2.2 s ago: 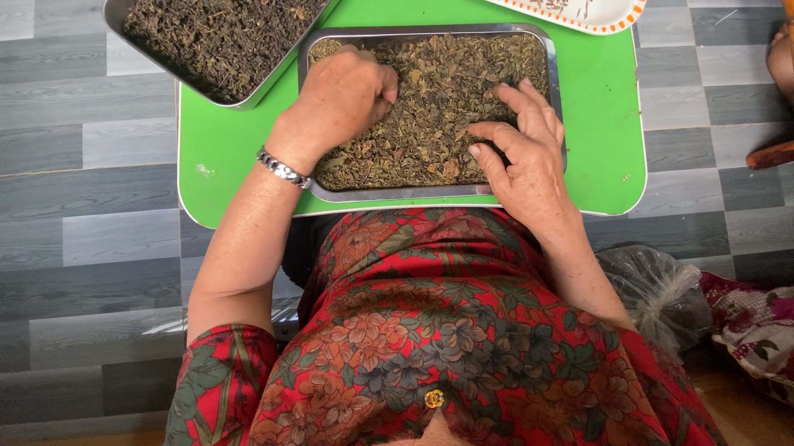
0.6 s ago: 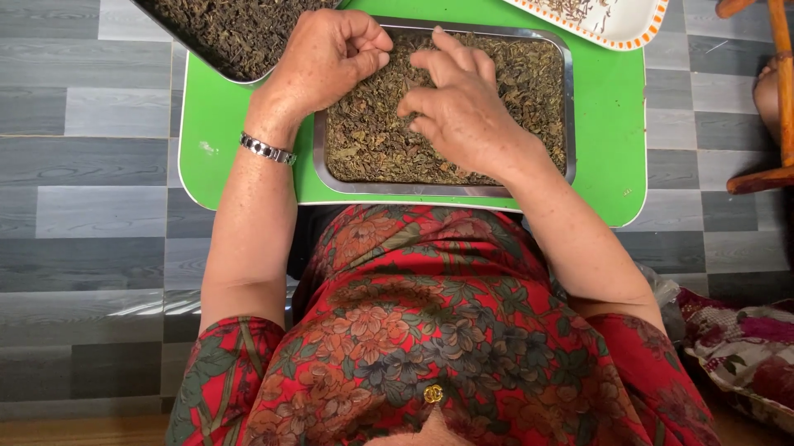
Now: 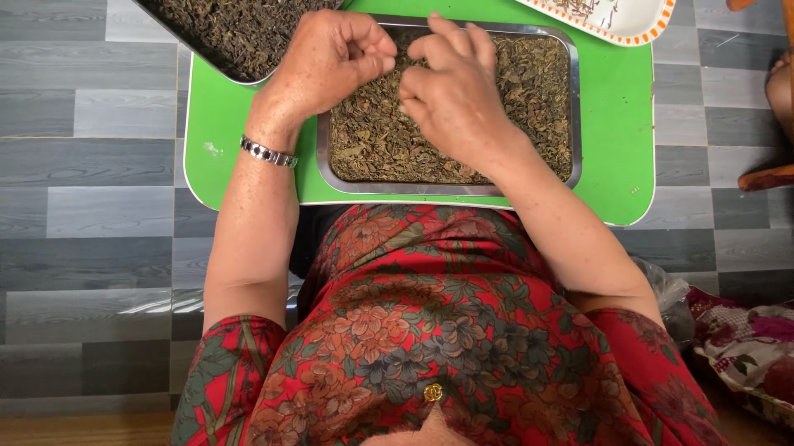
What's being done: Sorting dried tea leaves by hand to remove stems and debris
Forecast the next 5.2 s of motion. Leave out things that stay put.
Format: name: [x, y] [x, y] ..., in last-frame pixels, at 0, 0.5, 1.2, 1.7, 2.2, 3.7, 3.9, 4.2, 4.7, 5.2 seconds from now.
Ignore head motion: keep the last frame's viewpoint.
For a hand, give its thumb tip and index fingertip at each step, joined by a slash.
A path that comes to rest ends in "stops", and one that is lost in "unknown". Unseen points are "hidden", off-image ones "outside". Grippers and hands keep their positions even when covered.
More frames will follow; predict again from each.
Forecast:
left hand: [395, 61]/[393, 60] [407, 118]/[409, 107] [381, 105]/[399, 103] [403, 138]/[410, 130] [404, 136]/[399, 137] [393, 98]/[389, 111] [398, 102]/[401, 112] [405, 133]/[405, 123] [376, 57]/[402, 77] [307, 76]/[343, 45]
right hand: [400, 109]/[411, 106] [475, 146]/[482, 133] [495, 150]/[498, 135] [505, 151]/[510, 138] stops

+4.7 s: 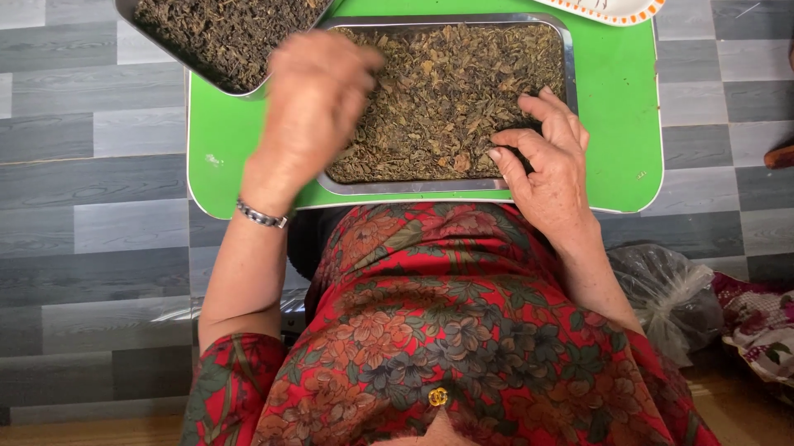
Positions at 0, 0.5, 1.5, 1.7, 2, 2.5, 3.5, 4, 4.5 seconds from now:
left hand: [351, 68]/[380, 85] [295, 89]/[327, 56] [391, 124]/[394, 125] [395, 134]/[400, 130] [394, 137]/[406, 129] [394, 133]/[401, 128] [408, 98]/[420, 95] [401, 89]/[410, 95] [409, 90]/[410, 107]
right hand: [493, 150]/[496, 139] [493, 150]/[497, 140] [494, 151]/[497, 141] [495, 152]/[497, 142] [495, 151]/[497, 142] [495, 152]/[498, 143] [495, 152]/[497, 143] [467, 125]/[470, 119] [424, 86]/[422, 94]

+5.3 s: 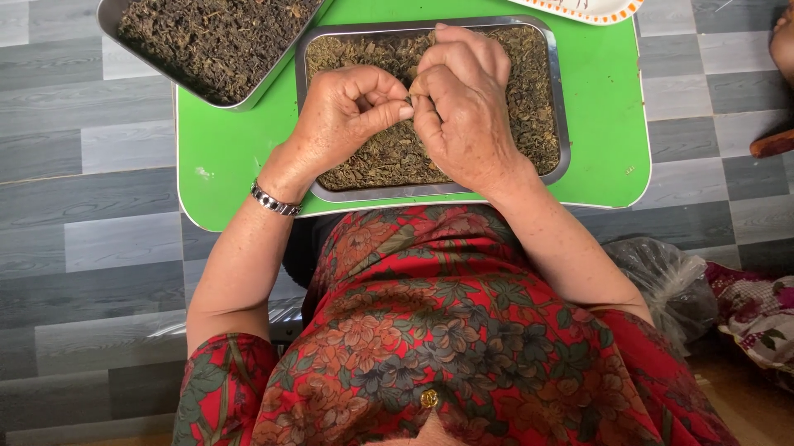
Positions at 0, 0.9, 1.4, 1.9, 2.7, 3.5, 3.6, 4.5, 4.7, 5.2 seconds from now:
dark dried tea leaf with stem: hidden hidden hidden hidden hidden hidden hidden hidden [375, 86] [395, 91]
left hand: [415, 111]/[406, 107] [392, 101]/[401, 99] [264, 27]/[253, 53] [423, 171]/[432, 149] [370, 114]/[380, 97] [419, 120]/[411, 114] [408, 108]/[413, 105] [380, 100]/[399, 84] [372, 85]/[379, 69] [388, 93]/[396, 85]
right hand: [421, 93]/[420, 97] [424, 92]/[423, 93] [434, 95]/[436, 92] [476, 140]/[481, 128] [477, 146]/[481, 137] [477, 147]/[482, 138] [476, 147]/[481, 138] [480, 149]/[483, 143] [477, 150]/[480, 142] [408, 120]/[416, 91]

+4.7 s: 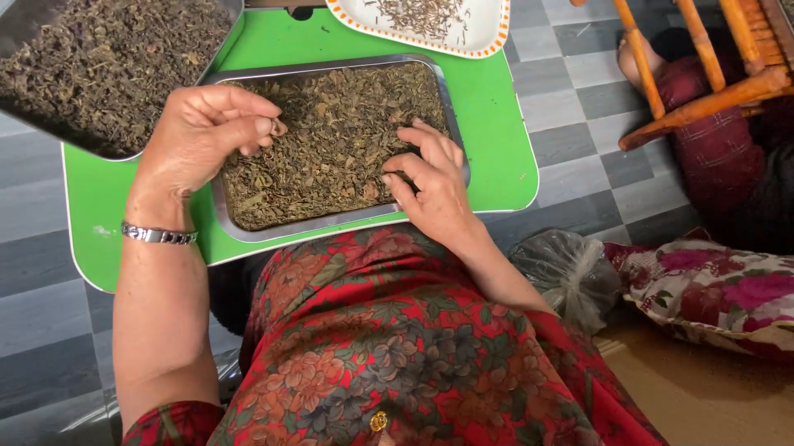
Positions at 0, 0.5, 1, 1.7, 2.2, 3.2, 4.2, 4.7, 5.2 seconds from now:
dark dried tea leaf with stem: [275, 126] [294, 130] [301, 136] [304, 146] [305, 142] [308, 139] [307, 144] [306, 148] [305, 153]
left hand: [272, 125]/[277, 109] [288, 132]/[295, 124] [292, 138]/[301, 120] [304, 151]/[301, 134] [304, 151]/[304, 127] [312, 146]/[300, 116] [305, 148]/[301, 109] [302, 150]/[301, 104] [301, 158]/[310, 113]
right hand: [385, 176]/[387, 168] [311, 156]/[315, 129] [310, 135]/[310, 127] [311, 146]/[311, 125] [315, 144]/[313, 137] [311, 138]/[316, 131] [311, 139]/[302, 132] [309, 146]/[309, 143] [310, 142]/[310, 147]

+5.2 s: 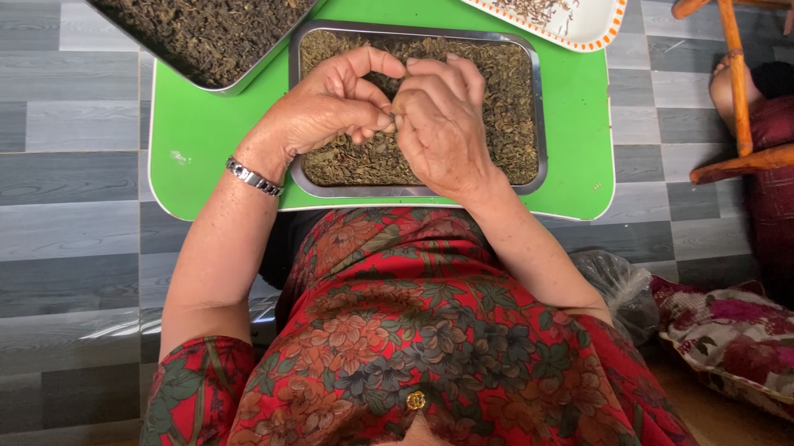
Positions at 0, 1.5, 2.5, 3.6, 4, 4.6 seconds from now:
dark dried tea leaf with stem: [392, 118] [404, 96] [403, 94] hidden hidden hidden
left hand: [385, 123]/[404, 77] [406, 90]/[402, 87] [396, 82]/[391, 87] [242, 8]/[233, 16] [253, 18]/[261, 12] [284, 16]/[289, 16]
right hand: [401, 107]/[399, 113] [411, 96]/[404, 104] [417, 91]/[404, 104] [404, 120]/[399, 119] [446, 94]/[439, 82] [452, 88]/[451, 76]

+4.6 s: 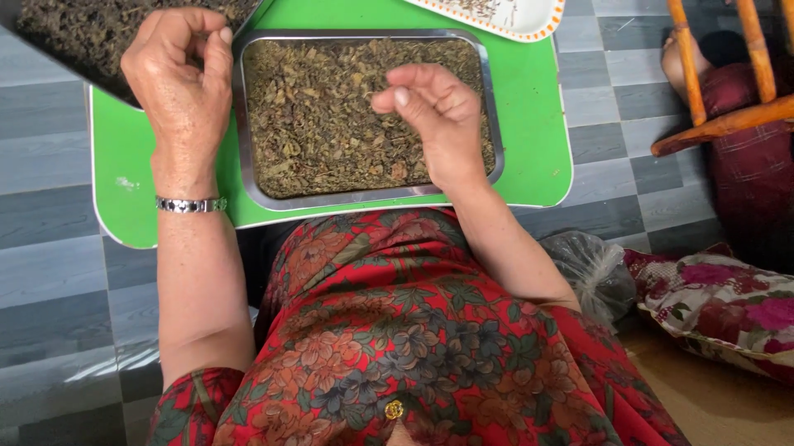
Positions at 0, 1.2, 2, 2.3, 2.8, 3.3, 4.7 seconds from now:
left hand: [215, 32]/[221, 33] [319, 95]/[310, 99] [338, 118]/[342, 106] [341, 109]/[343, 115] [348, 107]/[344, 106] [358, 107]/[351, 105] [349, 116]/[356, 80]
right hand: [394, 91]/[392, 80] [397, 117]/[399, 111] [406, 117]/[409, 109] [407, 120]/[408, 112] [408, 120]/[409, 112] [356, 98]/[353, 85] [356, 99]/[349, 95]

